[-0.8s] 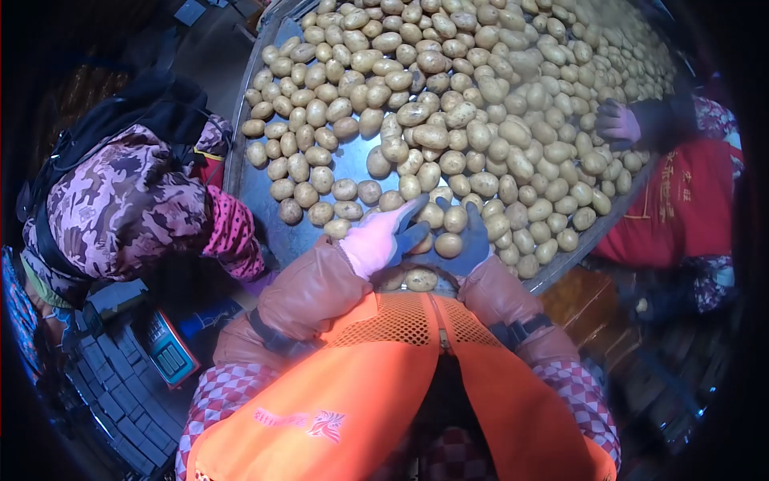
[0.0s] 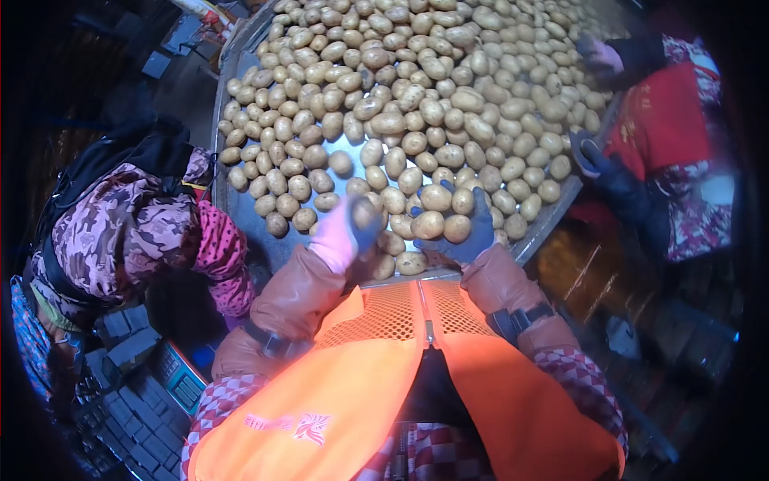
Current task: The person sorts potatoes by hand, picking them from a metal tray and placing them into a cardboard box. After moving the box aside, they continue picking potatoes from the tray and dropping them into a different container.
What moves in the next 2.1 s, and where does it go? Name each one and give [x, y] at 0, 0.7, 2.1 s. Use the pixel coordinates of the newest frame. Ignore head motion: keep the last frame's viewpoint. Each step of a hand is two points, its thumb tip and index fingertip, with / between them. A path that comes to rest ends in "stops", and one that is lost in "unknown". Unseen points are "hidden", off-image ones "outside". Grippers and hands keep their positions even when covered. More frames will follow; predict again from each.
handful of yellow potatoes: [442, 218] [528, 310] [510, 293]
left hand: [374, 216]/[357, 197] [356, 210]/[362, 184] [443, 210]/[458, 191]
right hand: [478, 187]/[438, 184] [543, 312]/[538, 311] [538, 274]/[506, 264]

